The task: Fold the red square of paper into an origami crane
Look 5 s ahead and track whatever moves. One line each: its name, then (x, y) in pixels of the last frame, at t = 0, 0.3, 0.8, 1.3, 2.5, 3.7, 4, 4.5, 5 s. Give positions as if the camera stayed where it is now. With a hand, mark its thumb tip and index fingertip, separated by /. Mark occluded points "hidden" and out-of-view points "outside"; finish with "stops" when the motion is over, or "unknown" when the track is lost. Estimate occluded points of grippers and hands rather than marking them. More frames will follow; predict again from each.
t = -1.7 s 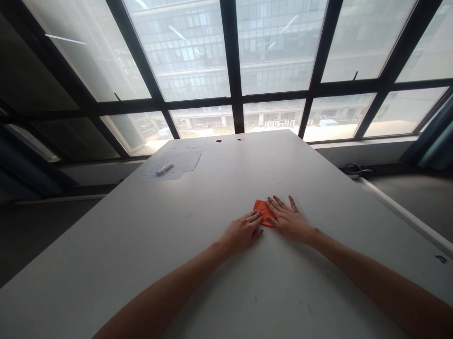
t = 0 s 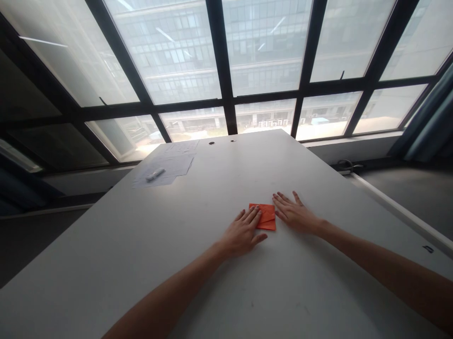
red origami paper: (263, 217) (262, 223) (263, 227) (260, 223) (259, 224) (259, 225) (258, 225) (259, 221) (256, 218)
left hand: (266, 237)/(264, 212) (255, 220)/(262, 214) (258, 228)/(265, 222) (253, 227)/(256, 229) (251, 220)/(254, 208) (255, 231)/(256, 232) (253, 223)/(257, 226) (253, 219)/(263, 215) (248, 213)/(251, 203)
right hand: (275, 212)/(268, 199) (270, 223)/(259, 218) (271, 222)/(259, 219) (274, 220)/(273, 226) (267, 221)/(266, 223) (269, 228)/(267, 224) (268, 231)/(267, 226) (267, 215)/(263, 203) (268, 217)/(262, 204)

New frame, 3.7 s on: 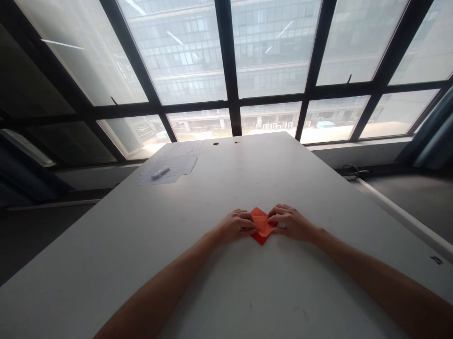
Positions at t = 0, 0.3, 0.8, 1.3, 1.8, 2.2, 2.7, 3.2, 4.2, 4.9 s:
red origami paper: (260, 226) (260, 226) (261, 223) (258, 220) stops
left hand: (257, 232)/(257, 234) (254, 224)/(258, 227) (254, 220)/(264, 216) (250, 214)/(253, 205) (251, 216)/(253, 222) (247, 212)/(252, 204) (248, 213)/(252, 203) (246, 213)/(244, 197) (245, 208)/(249, 209) (244, 207)/(248, 212)
right hand: (270, 230)/(269, 226) (270, 232)/(268, 228) (269, 217)/(265, 205) (269, 219)/(264, 205) (270, 225)/(261, 223) (263, 224)/(255, 222) (265, 224)/(255, 216) (269, 217)/(261, 209) (270, 213)/(264, 217) (271, 211)/(269, 221)

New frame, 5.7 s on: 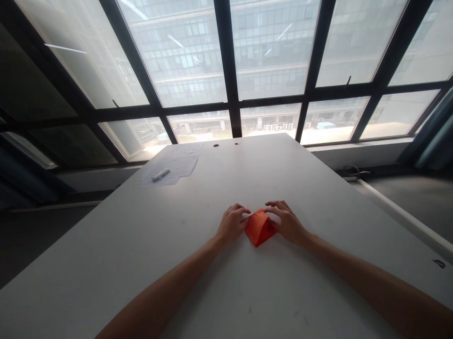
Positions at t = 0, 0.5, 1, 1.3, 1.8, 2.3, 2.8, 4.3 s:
red origami paper: (260, 228) (264, 238) (263, 234) (261, 232) (262, 235) (262, 236) (261, 239) (255, 238)
left hand: (249, 216)/(253, 214) (255, 224)/(257, 225) (256, 230)/(259, 223) (249, 229)/(255, 228) (251, 227)/(257, 231) (253, 217)/(253, 210) (257, 213)/(253, 210) (250, 222)/(261, 214)
right hand: (272, 218)/(263, 211) (272, 226)/(268, 228) (275, 220)/(273, 223) (271, 224)/(267, 223) (269, 223)/(273, 228) (266, 218)/(259, 213) (268, 231)/(261, 222) (262, 234)/(253, 228)

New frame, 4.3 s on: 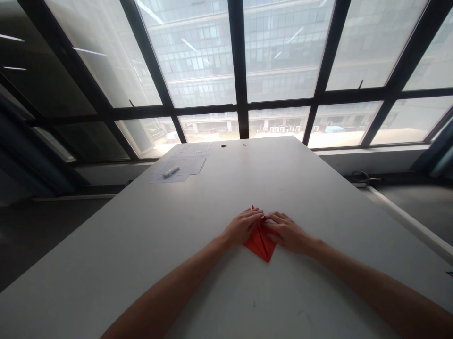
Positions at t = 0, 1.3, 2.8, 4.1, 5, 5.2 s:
red origami paper: (260, 237) (266, 233) (271, 227) (271, 231) (267, 229) (265, 228)
left hand: (256, 221)/(267, 214) (263, 232)/(267, 215) (275, 242)/(278, 222) (266, 233)/(279, 225) (258, 228)/(262, 211) (244, 207)/(242, 196)
right hand: (268, 234)/(259, 228) (279, 236)/(265, 224) (293, 246)/(287, 223) (292, 237)/(289, 243) (280, 260)/(271, 232) (280, 259)/(271, 232)

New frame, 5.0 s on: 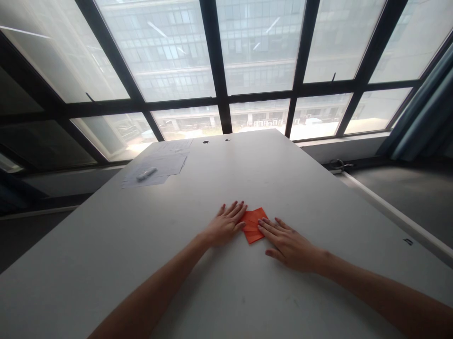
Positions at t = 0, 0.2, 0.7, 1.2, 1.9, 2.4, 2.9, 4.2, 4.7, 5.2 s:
red origami paper: (253, 224) (251, 223) (256, 227) (255, 228) (265, 210) (259, 223) (259, 223) (256, 221) (258, 224) (258, 219)
left hand: (244, 224)/(247, 206) (228, 205)/(226, 193) (250, 222)/(254, 209) (246, 225)/(246, 213) (238, 208)/(245, 192) (263, 243)/(263, 221) (259, 238)/(261, 223) (251, 219)/(257, 205) (248, 217)/(254, 214) (251, 222)/(258, 218)
right hand: (266, 252)/(256, 226) (266, 251)/(256, 226) (270, 224)/(265, 212) (270, 229)/(266, 216) (281, 219)/(278, 220) (271, 231)/(263, 223) (273, 227)/(266, 224) (266, 239)/(258, 230) (267, 236)/(258, 226) (267, 236)/(257, 220)

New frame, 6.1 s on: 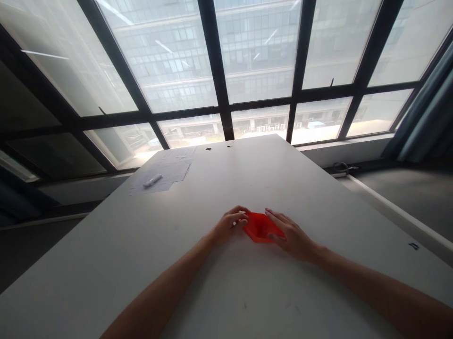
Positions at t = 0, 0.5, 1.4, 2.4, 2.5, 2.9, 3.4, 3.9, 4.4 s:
red origami paper: (260, 228) (258, 233) (258, 230) (259, 226) (258, 226) (256, 227) (254, 226) (269, 235) (264, 234)
left hand: (248, 221)/(251, 224) (250, 226)/(263, 217) (253, 230)/(257, 216) (253, 234)/(253, 214) (254, 234)/(253, 214) (263, 238)/(266, 218) (242, 215)/(245, 202) (262, 243)/(269, 235) (258, 231)/(264, 231)
right hand: (271, 233)/(264, 213) (270, 241)/(256, 231) (275, 258)/(262, 230) (282, 234)/(272, 214) (277, 232)/(269, 212) (272, 256)/(259, 230) (276, 254)/(261, 231) (277, 228)/(276, 233) (275, 223)/(273, 224)

